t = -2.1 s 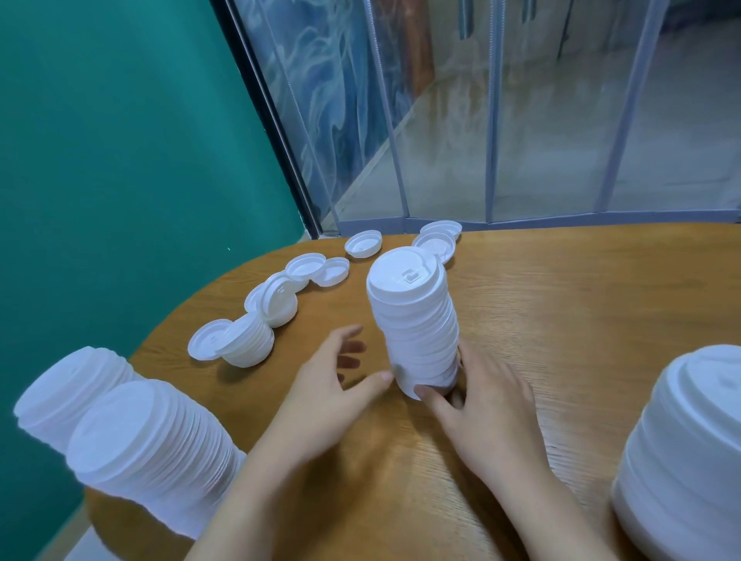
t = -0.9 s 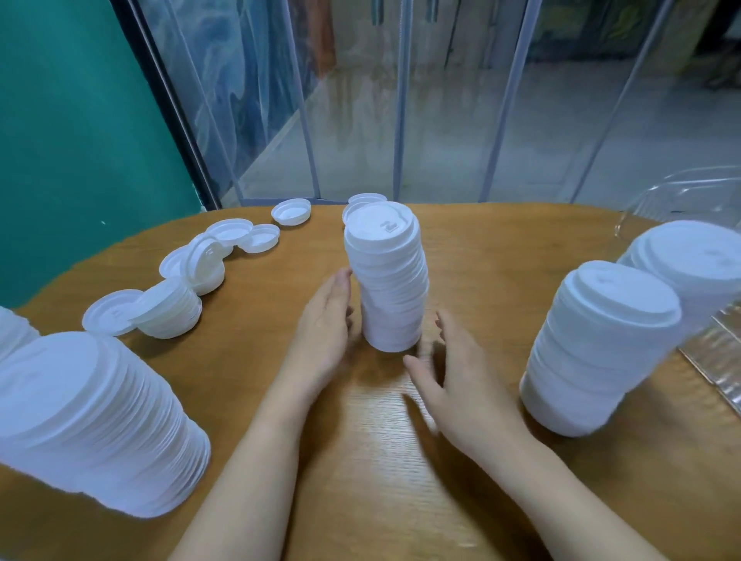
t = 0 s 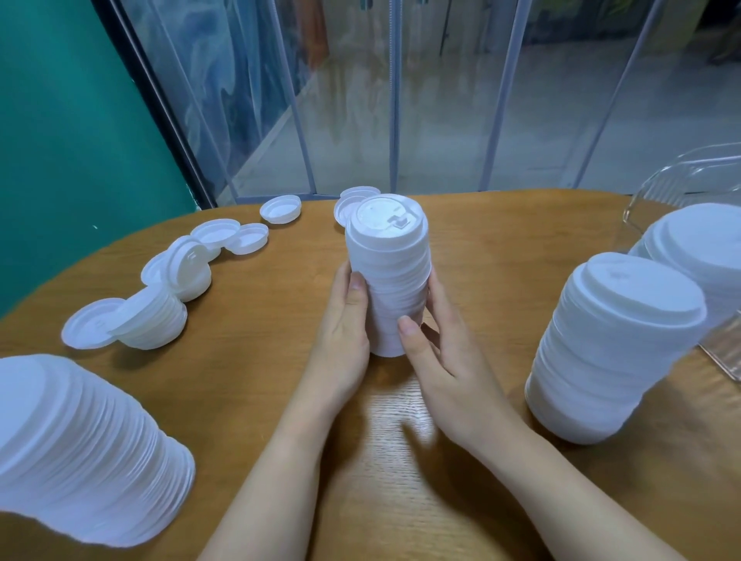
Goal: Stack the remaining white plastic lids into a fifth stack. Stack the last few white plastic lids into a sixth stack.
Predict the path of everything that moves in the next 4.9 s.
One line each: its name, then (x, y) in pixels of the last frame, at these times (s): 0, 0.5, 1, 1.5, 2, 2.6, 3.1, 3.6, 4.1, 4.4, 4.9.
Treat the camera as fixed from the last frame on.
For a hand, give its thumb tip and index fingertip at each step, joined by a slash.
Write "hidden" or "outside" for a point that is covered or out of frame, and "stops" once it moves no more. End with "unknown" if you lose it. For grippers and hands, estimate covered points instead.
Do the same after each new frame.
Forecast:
tall stack of white plastic lids: (390, 275) (456, 275) (471, 278) (466, 275) (495, 277) (511, 269) stops
white plastic lid: (346, 211) (346, 211) (346, 211) (346, 211) (346, 211) (346, 211) (363, 211) (357, 229) (322, 375) (308, 419) (335, 350)
white plastic lid: (360, 192) (360, 192) (360, 192) (360, 192) (360, 192) (360, 192) (360, 192) (358, 207) (323, 328) (308, 333) (308, 333)
left hand: (355, 272)/(371, 247) (423, 270)/(438, 251) (409, 278)/(421, 266) (394, 322)/(420, 302) (408, 322)/(445, 298) (353, 265)/(342, 239) (393, 202)/(363, 169) (384, 234)/(362, 215) (365, 381)/(334, 323) (361, 437)/(301, 334) (367, 385)/(327, 334)
right hand: (402, 317)/(421, 260) (448, 321)/(499, 265) (465, 343)/(508, 281) (426, 383)/(422, 367) (420, 390)/(421, 368) (399, 371)/(414, 344) (399, 344)/(414, 348) (399, 340)/(411, 346) (392, 363)/(408, 332) (391, 365)/(409, 330) (385, 343)/(382, 339)

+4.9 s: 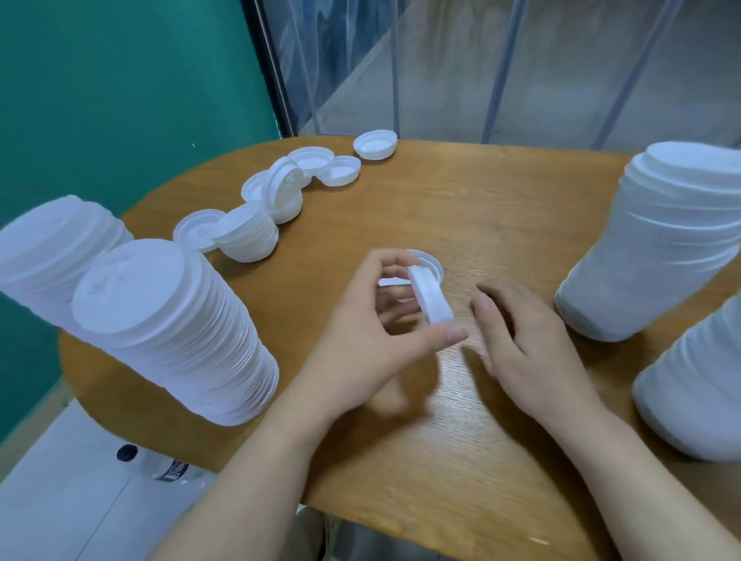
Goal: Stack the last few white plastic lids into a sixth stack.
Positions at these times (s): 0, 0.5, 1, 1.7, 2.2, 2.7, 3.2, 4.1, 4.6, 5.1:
white plastic lid: (431, 296) (454, 318) (484, 323) (483, 323) (492, 335) hidden hidden hidden hidden hidden
white plastic lid: (419, 264) (419, 264) (412, 268) (434, 301) (478, 310) (487, 317) (487, 314) (457, 304) stops
small nested pile of white lids: (245, 232) (245, 232) (245, 232) (245, 232) (245, 232) (245, 232) (245, 232) (245, 232) (277, 219) (364, 245)
left hand: (464, 338)/(426, 277) (464, 316)/(454, 289) (411, 300)/(410, 284) (403, 281)/(406, 280) (466, 331)/(452, 295) (470, 341)/(464, 296) (471, 338)/(468, 296) (291, 232)/(215, 209) (299, 224)/(252, 212) (378, 269)/(355, 250)
right hand: (481, 300)/(472, 296) (463, 334)/(457, 297) (460, 342)/(480, 295) (455, 351)/(481, 293) (457, 354)/(485, 283) (462, 356)/(481, 289) (464, 347)/(483, 276) (438, 354)/(452, 290) (437, 350)/(453, 288) (440, 347)/(454, 282)

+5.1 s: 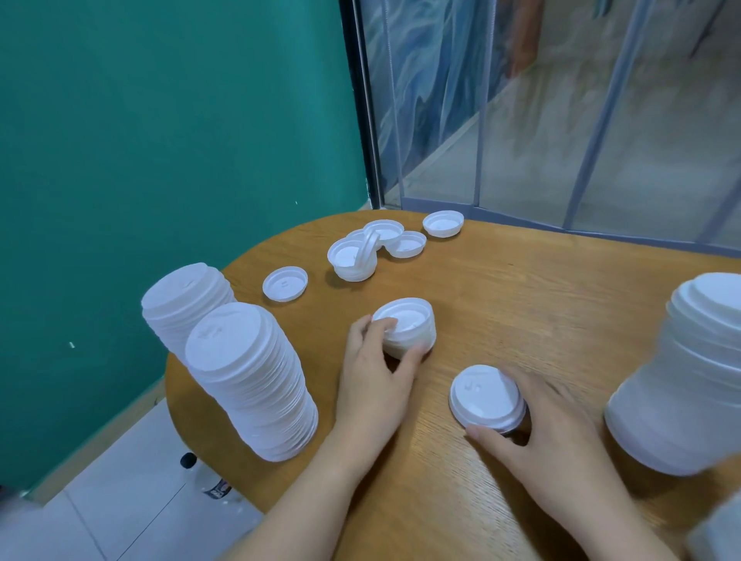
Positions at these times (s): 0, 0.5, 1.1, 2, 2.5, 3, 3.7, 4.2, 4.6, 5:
white plastic lid: (486, 397) (486, 392) (496, 409) hidden hidden hidden hidden hidden hidden hidden
small nested pile of white lids: (404, 325) (407, 341) stops
white plastic lid: hidden (402, 319) (469, 363) (488, 393) (489, 392) (489, 392) (488, 392) (491, 392) hidden hidden
white plastic lid: hidden hidden hidden hidden hidden (398, 327) (403, 331) (465, 350) (489, 374) (485, 387)
left hand: (419, 345)/(402, 323) (388, 327)/(392, 337) (430, 339)/(447, 358) (453, 363)/(460, 371) (454, 368)/(464, 374) (390, 348)/(385, 340) (391, 359)/(394, 358) (454, 377)/(448, 374) (465, 377)/(475, 361) (462, 375)/(464, 367)

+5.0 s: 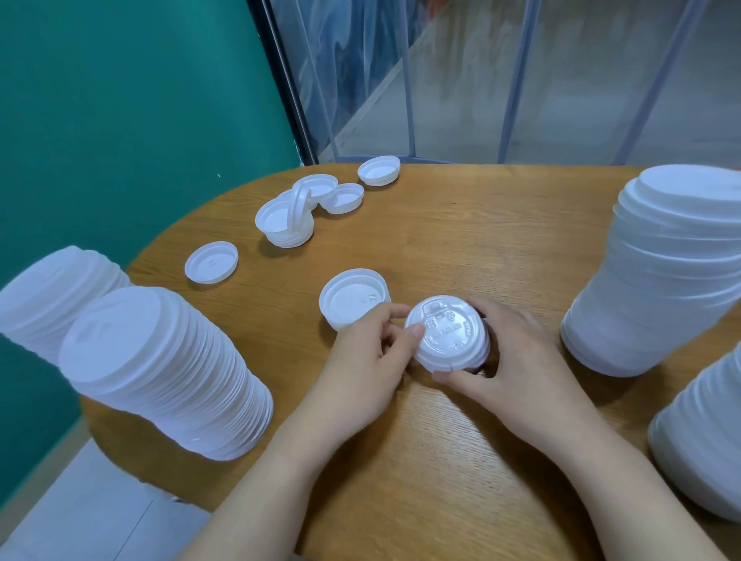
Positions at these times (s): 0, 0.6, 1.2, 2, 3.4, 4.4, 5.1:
white plastic lid: hidden hidden (358, 292) (361, 292) (359, 287) (442, 321) (448, 330)
left hand: (420, 323)/(422, 314) (425, 322)/(428, 318) (366, 329)/(361, 315) (374, 324)/(363, 324) (371, 311)/(344, 327) (418, 321)/(414, 313) (422, 314)/(425, 323)
right hand: (433, 379)/(450, 306) (432, 375)/(456, 300) (436, 367)/(451, 312) (436, 366)/(450, 318) (435, 367)/(451, 312) (436, 364)/(446, 317) (435, 375)/(449, 315)

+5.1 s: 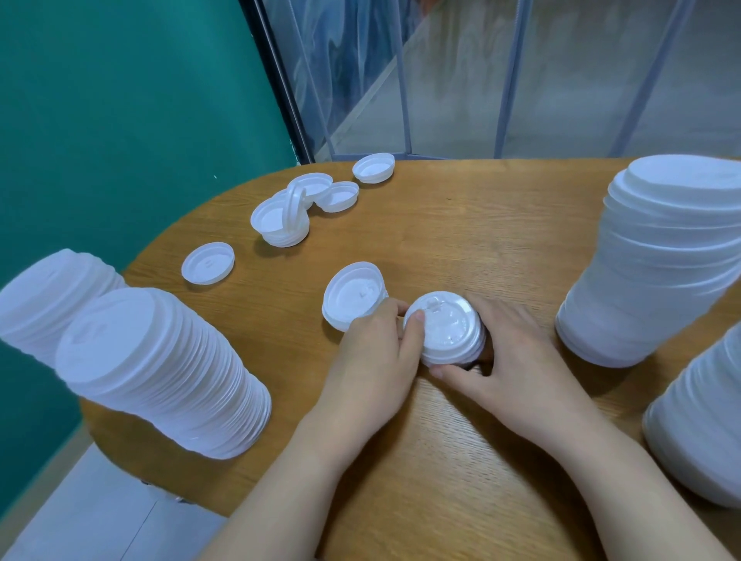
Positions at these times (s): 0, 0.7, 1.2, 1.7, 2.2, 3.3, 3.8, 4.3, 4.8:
white plastic lid: hidden hidden (356, 290) (348, 288) (381, 285) (446, 317) stops
white plastic lid: hidden hidden hidden hidden hidden (347, 297) (358, 293) (352, 296) (368, 285)
left hand: (417, 309)/(420, 319) (429, 306)/(426, 319) (373, 332)/(360, 320) (352, 322)/(351, 319) (380, 308)/(366, 308) (424, 304)/(423, 310) (394, 320)/(374, 301) (353, 328)/(356, 326) (363, 309)/(354, 309)
right hand: (431, 370)/(444, 310) (429, 364)/(447, 311) (430, 362)/(448, 308) (431, 362)/(446, 306) (430, 360)/(445, 308) (432, 364)/(456, 290) (431, 355)/(445, 302) stops

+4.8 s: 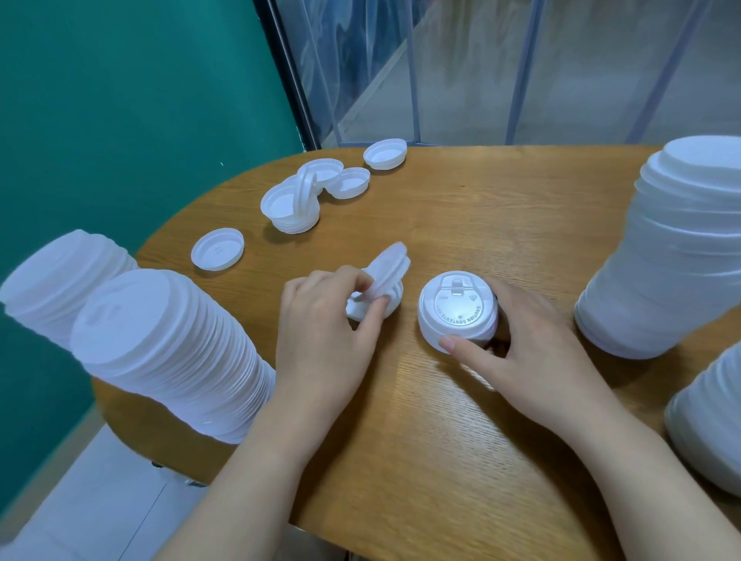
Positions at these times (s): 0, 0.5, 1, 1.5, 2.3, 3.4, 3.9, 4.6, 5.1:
white plastic lid: (383, 272) (439, 288) (449, 296) (455, 296) (457, 301) (455, 300) (456, 299) hidden hidden
white plastic lid: (379, 301) (379, 301) (379, 301) (379, 301) (387, 285) (376, 296) (384, 286) (459, 296) (450, 298)
left hand: (378, 296)/(369, 296) (413, 285)/(419, 287) (419, 281)/(422, 295) (431, 279)/(431, 291) (398, 308)/(384, 288) (351, 282)/(345, 265) (411, 297)/(372, 269) (471, 322)/(442, 268) (447, 343)/(407, 264)
right hand: (445, 340)/(459, 292) (443, 341)/(458, 291) (444, 342)/(459, 287) (443, 343)/(459, 285) (445, 342)/(464, 284) (443, 342)/(461, 287) (442, 342)/(461, 285) (447, 346)/(469, 276) (447, 347)/(461, 280)

